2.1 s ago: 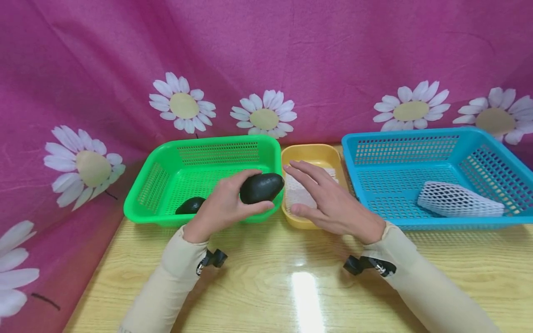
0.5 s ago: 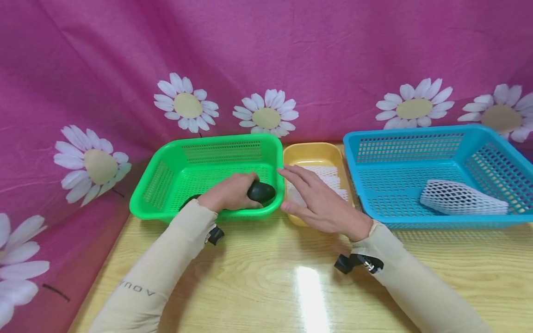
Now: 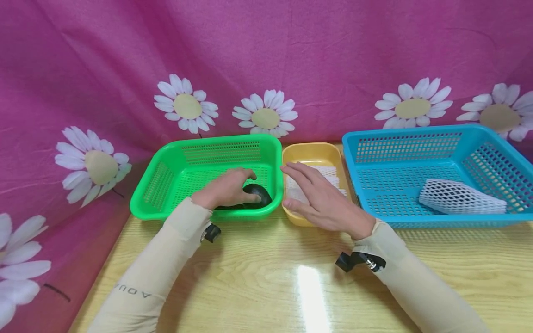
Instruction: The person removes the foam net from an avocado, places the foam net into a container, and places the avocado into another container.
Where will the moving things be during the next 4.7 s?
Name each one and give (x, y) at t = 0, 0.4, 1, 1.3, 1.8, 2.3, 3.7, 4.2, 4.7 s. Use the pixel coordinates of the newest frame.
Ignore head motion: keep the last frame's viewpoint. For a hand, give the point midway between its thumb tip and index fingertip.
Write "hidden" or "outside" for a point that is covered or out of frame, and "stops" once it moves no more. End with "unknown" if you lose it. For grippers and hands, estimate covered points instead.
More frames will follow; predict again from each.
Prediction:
left hand: (262, 188) (259, 183) (263, 176) (265, 181) (272, 186) (278, 189) (297, 185) (305, 187) (308, 190)

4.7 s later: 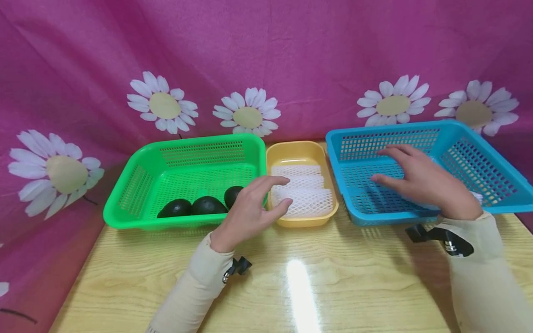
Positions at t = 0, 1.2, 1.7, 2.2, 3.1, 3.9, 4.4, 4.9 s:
dark avocado: (427, 192) (427, 192) (425, 187) (424, 189) (411, 183) (396, 171) (389, 169) (381, 169)
white foam net: (475, 198) (475, 198) (437, 183) (438, 185) (438, 183) (410, 171) (405, 169) (387, 168)
left hand: (292, 190) (299, 199) (303, 198) (310, 196) (303, 198) (299, 199) stops
right hand: (373, 166) (403, 181) (407, 184) (408, 187) (394, 181) (380, 170) (375, 168) (368, 169)

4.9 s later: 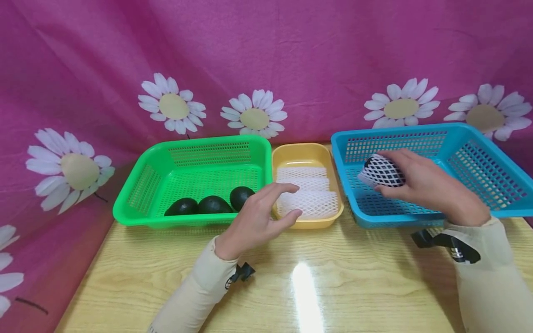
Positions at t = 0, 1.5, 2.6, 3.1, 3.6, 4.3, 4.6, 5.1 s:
dark avocado: (386, 172) (347, 198) (325, 223) (315, 236) (307, 250) stops
white foam net: (386, 174) (350, 199) (327, 225) (317, 238) (308, 253) stops
left hand: (301, 200) (307, 206) (306, 214) (292, 219) (292, 230) (299, 236) stops
right hand: (374, 172) (338, 197) (320, 220) (309, 234) (299, 247) stops

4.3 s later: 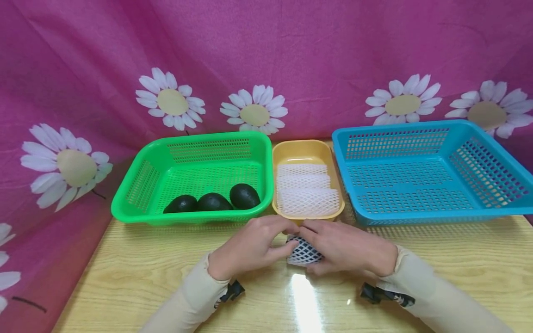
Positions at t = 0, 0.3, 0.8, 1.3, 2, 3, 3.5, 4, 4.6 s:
left hand: (300, 234) (300, 233) (297, 234) (291, 236) (294, 239) (296, 241) (297, 241) (300, 240) (303, 245)
right hand: (302, 247) (301, 247) (301, 247) (302, 248) (301, 246) (319, 248) (320, 248) (311, 244) (307, 246)

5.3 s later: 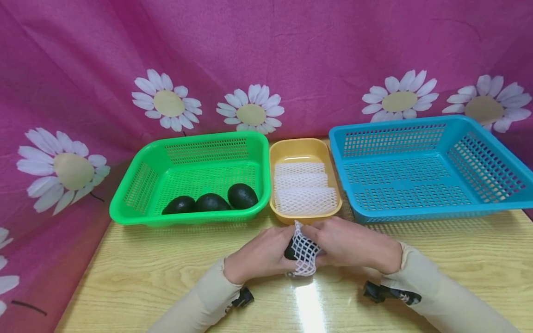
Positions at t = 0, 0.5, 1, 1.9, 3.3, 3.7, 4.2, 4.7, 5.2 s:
dark avocado: (299, 248) (299, 250) (298, 250) (292, 249) (284, 241) (282, 239) (281, 238) (281, 236) (276, 223)
left hand: (305, 246) (308, 247) (306, 247) (303, 252) (299, 237) (297, 236) (297, 237) (297, 233) (293, 222)
right hand: (308, 248) (311, 248) (313, 246) (313, 244) stops

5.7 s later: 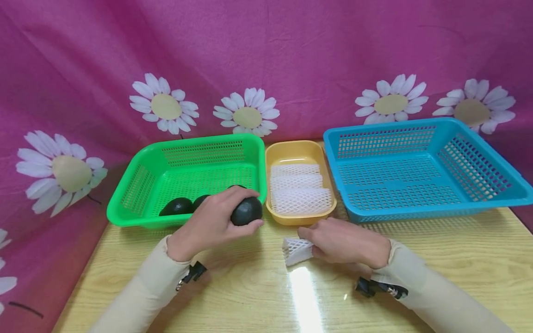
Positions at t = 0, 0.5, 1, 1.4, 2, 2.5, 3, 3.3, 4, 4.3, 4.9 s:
dark avocado: (246, 211) (221, 197) (202, 184) (192, 172) (186, 160) (177, 151) (178, 152) (180, 155) (185, 174) (186, 179) (185, 185)
left hand: (264, 210) (241, 196) (220, 182) (210, 173) (204, 163) (193, 155) (192, 157) (193, 161) (201, 176) stops

